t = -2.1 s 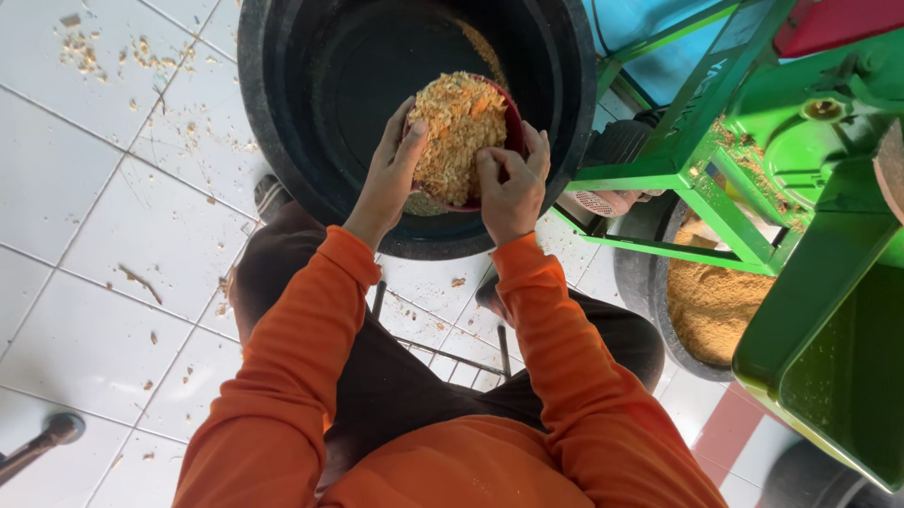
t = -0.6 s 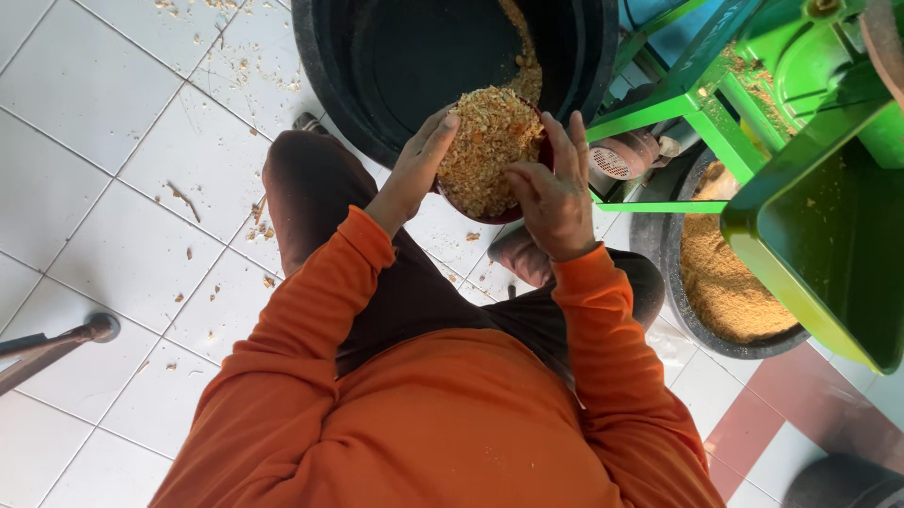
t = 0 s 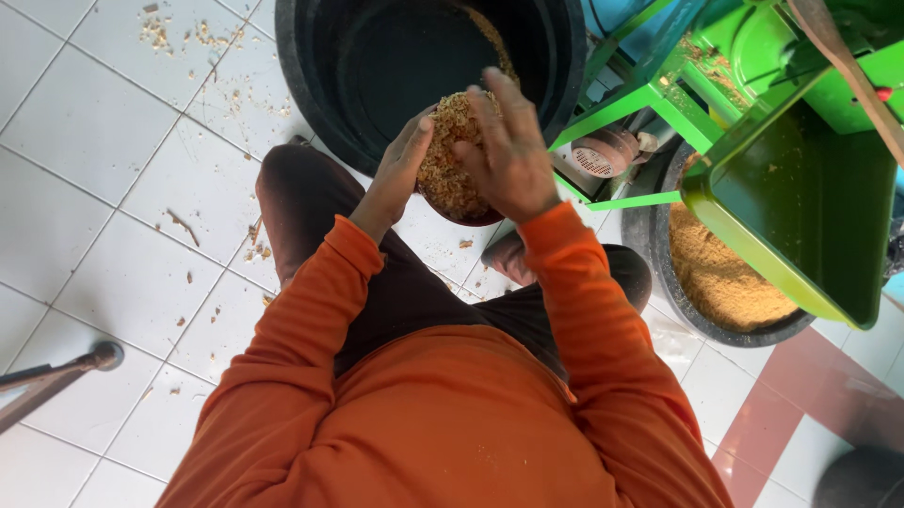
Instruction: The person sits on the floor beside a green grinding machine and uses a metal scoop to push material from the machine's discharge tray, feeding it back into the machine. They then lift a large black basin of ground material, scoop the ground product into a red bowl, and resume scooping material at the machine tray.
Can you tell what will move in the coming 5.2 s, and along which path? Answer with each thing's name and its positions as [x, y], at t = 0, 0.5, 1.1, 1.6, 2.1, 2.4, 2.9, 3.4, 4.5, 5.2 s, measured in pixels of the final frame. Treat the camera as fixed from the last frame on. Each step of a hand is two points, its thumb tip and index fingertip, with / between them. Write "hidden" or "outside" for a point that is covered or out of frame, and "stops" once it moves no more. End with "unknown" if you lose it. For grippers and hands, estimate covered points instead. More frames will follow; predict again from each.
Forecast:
red and black bowl: [459, 159] [477, 147] [515, 135] [872, 145] [832, 153] [843, 159] outside [902, 226] outside outside
left hand: [420, 120]/[443, 108] [416, 115]/[444, 105] [439, 67]/[486, 73] [868, 32]/[840, 30] [866, 47]/[815, 72] [853, 62]/[855, 47] [725, 154]/[737, 147] [709, 195]/[714, 174] [765, 162]/[773, 159] [720, 119]/[781, 85]
right hand: [461, 150]/[475, 99] [443, 174]/[443, 134] [604, 143]/[563, 113] outside [858, 178]/outside [786, 210]/outside [827, 253]/outside [857, 271]/outside [877, 282]/outside [812, 275]/outside

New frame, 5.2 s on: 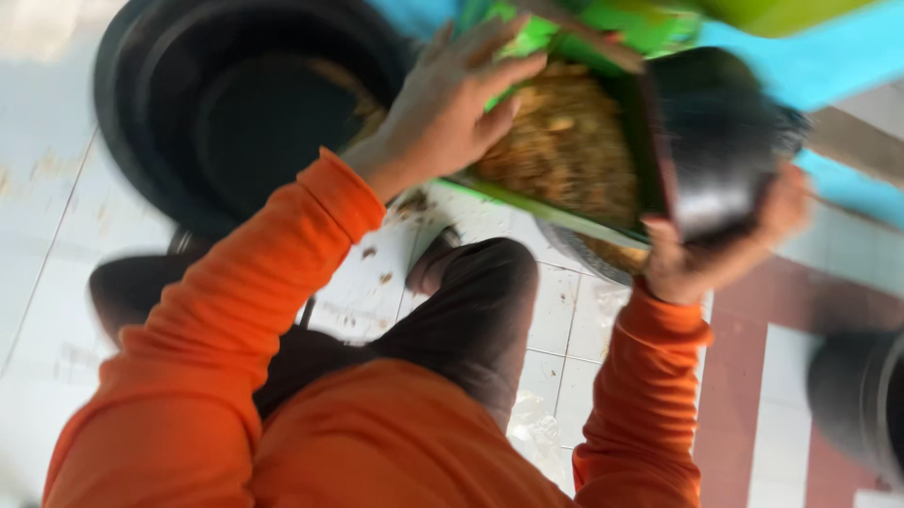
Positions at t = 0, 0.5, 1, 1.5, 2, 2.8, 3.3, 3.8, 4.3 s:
red and black bowl: [709, 145] [323, 95] [313, 105] [381, 152] [342, 216] [324, 164] [313, 92] [649, 109] [661, 109]
left hand: [505, 102]/[533, 58] [217, 151]/[197, 139] [304, 220]/[288, 217] [316, 210]/[293, 206] [325, 225]/[349, 230] [228, 168]/[255, 169] [172, 79]/[231, 40] [597, 3]/[612, 42] [574, 41]/[595, 43]
right hand: [636, 215]/[782, 173] [344, 188]/[385, 97] [329, 133]/[280, 103] [374, 182]/[359, 137] [337, 229]/[320, 201] [354, 128]/[332, 135] [435, 85]/[378, 73] [744, 104]/[759, 57] [615, 176]/[717, 110]

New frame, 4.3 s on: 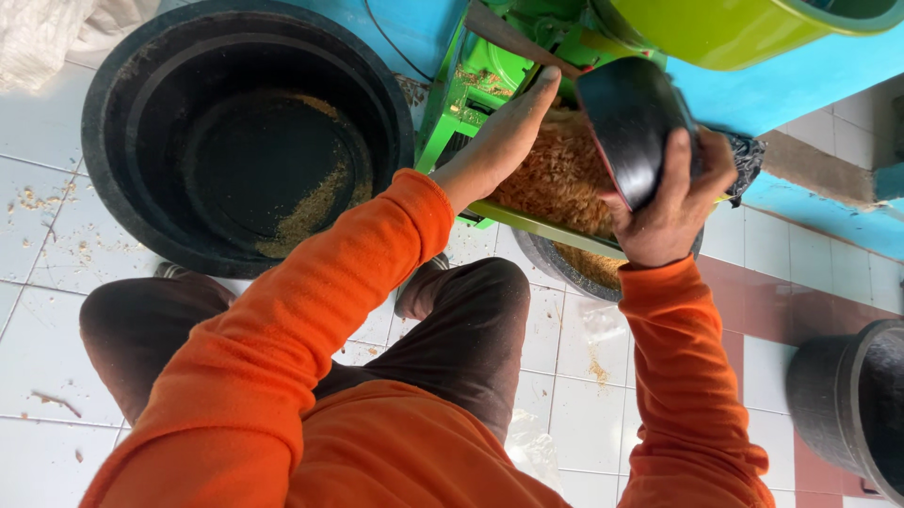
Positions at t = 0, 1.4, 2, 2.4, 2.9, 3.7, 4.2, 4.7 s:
red and black bowl: [636, 130] [252, 194] [250, 225] [258, 224] [260, 211] stops
left hand: [553, 73]/[570, 75] [252, 220]/[252, 219] [257, 239]/[265, 241] [259, 216]/[252, 215] [296, 188]/[288, 171] [417, 162]/[420, 135] [504, 106]/[526, 94] [526, 110]/[546, 97]
right hand: [597, 193]/[684, 131] [595, 200]/[602, 193] [621, 205]/[623, 199] [613, 198]/[615, 188] [568, 169]/[571, 165] [551, 129]/[549, 129] [515, 157]/[522, 152] [528, 165]/[536, 156]

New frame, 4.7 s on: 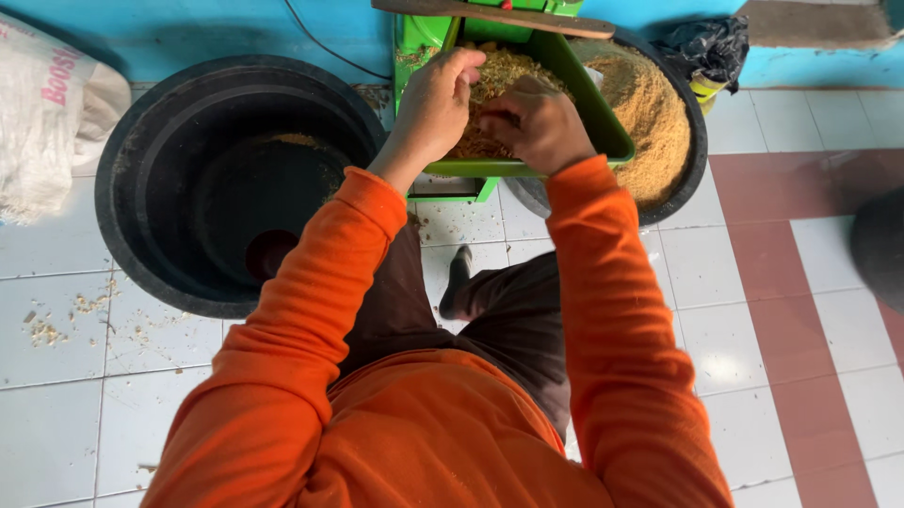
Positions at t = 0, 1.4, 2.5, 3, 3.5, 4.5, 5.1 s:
long wooden spatula: [494, 14] [494, 14] [489, 34] [656, 71] [573, 83] [541, 71] [528, 84]
left hand: [467, 72]/[482, 53] [482, 97]/[489, 75] [496, 125]/[485, 126] [508, 141]/[506, 112] [505, 145]/[500, 126] [508, 143]/[502, 133] [508, 144]/[499, 143]
right hand: [489, 124]/[494, 113] [611, 142]/[605, 124] [566, 46]/[583, 11] [760, 81]/[796, 92] [597, 122]/[620, 118] [610, 89]/[645, 91] [553, 118]/[573, 120]

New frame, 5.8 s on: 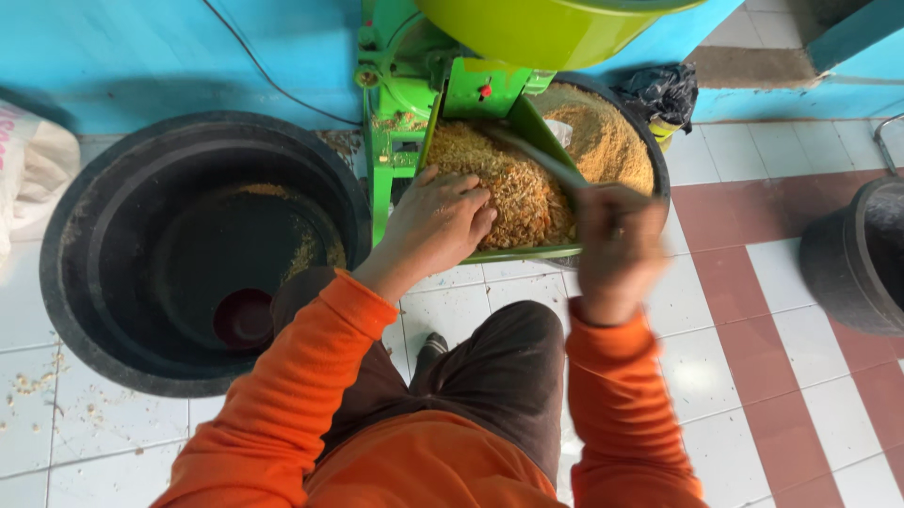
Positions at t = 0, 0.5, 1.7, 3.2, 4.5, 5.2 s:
long wooden spatula: [544, 161] [550, 164] [577, 171] [576, 178] [519, 164] [663, 208]
left hand: [489, 215]/[480, 209] [490, 213]/[476, 211] [487, 216]/[471, 217] [457, 213]/[462, 200] [457, 216]/[454, 195] [498, 190]/[481, 206]
right hand: [590, 188]/[601, 196] [596, 188]/[611, 191] [648, 193]/[671, 202] [626, 198]/[640, 200] [536, 191]/[547, 185] [741, 204]/[763, 211]

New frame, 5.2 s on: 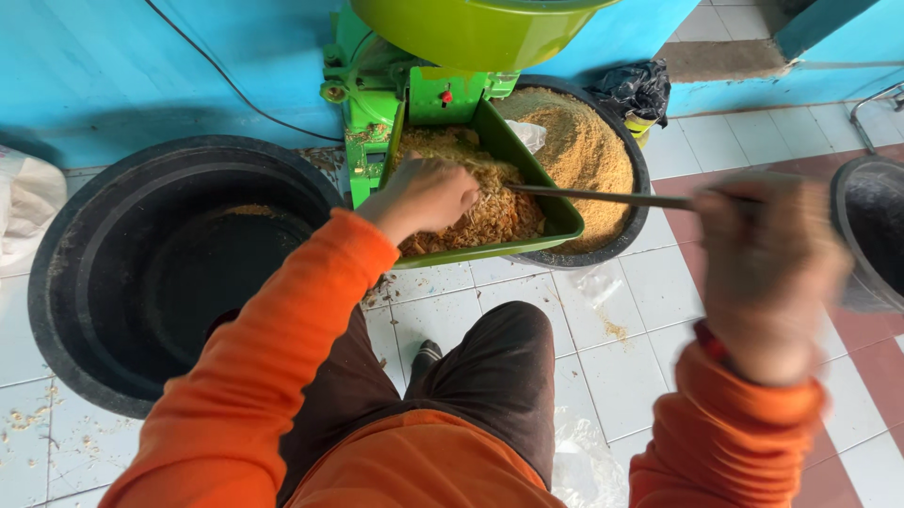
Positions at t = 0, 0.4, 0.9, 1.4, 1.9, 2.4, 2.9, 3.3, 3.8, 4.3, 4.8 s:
long wooden spatula: [621, 198] [535, 174] [516, 174] [510, 178] [489, 168] [495, 157] [494, 170] [585, 191] [533, 173] [497, 167] [483, 171]
left hand: [474, 194]/[459, 211] [441, 220]/[443, 207] [438, 222]/[438, 210] [435, 221]/[435, 216] [443, 224]/[445, 216] [449, 226]/[450, 221] [448, 224]/[447, 222] [474, 223]/[478, 196] [472, 222]/[461, 224] [460, 212]/[443, 215] [459, 214]/[440, 217]
right hand: [694, 188]/[714, 193] [582, 192]/[598, 194] [546, 188]/[562, 190] [546, 200]/[561, 202] [520, 195]/[525, 194] [517, 186]/[521, 180] [522, 202]/[526, 192] [650, 215]/[666, 216] [589, 200]/[594, 198] [523, 200]/[526, 196] [507, 198]/[513, 197]

